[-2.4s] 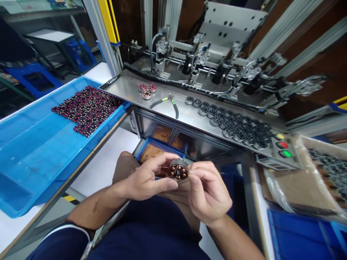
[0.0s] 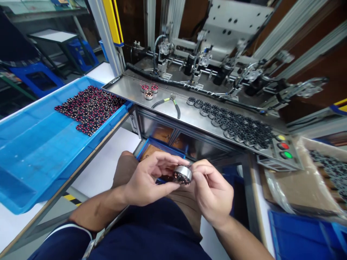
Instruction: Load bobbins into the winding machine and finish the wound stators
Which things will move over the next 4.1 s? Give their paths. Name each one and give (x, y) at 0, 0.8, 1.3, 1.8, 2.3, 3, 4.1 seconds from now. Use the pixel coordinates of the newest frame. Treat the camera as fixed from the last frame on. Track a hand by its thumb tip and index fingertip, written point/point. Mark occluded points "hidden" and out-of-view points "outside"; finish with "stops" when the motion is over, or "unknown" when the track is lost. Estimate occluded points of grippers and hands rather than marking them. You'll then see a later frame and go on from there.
copper-wound stator: (182, 175) (186, 176) (185, 170) (187, 168) (187, 167) (190, 165) (185, 168)
left hand: (180, 190)/(177, 164) (185, 187)/(190, 165) (177, 190)/(177, 162) (184, 185)/(185, 164) (185, 176)/(195, 168) (189, 181)/(190, 156) (182, 185)/(188, 164)
right hand: (195, 172)/(193, 180) (194, 187)/(206, 168) (202, 174)/(199, 177) (205, 175)/(201, 176) (206, 174)/(203, 176) (213, 170)/(212, 177) (203, 173)/(179, 177)

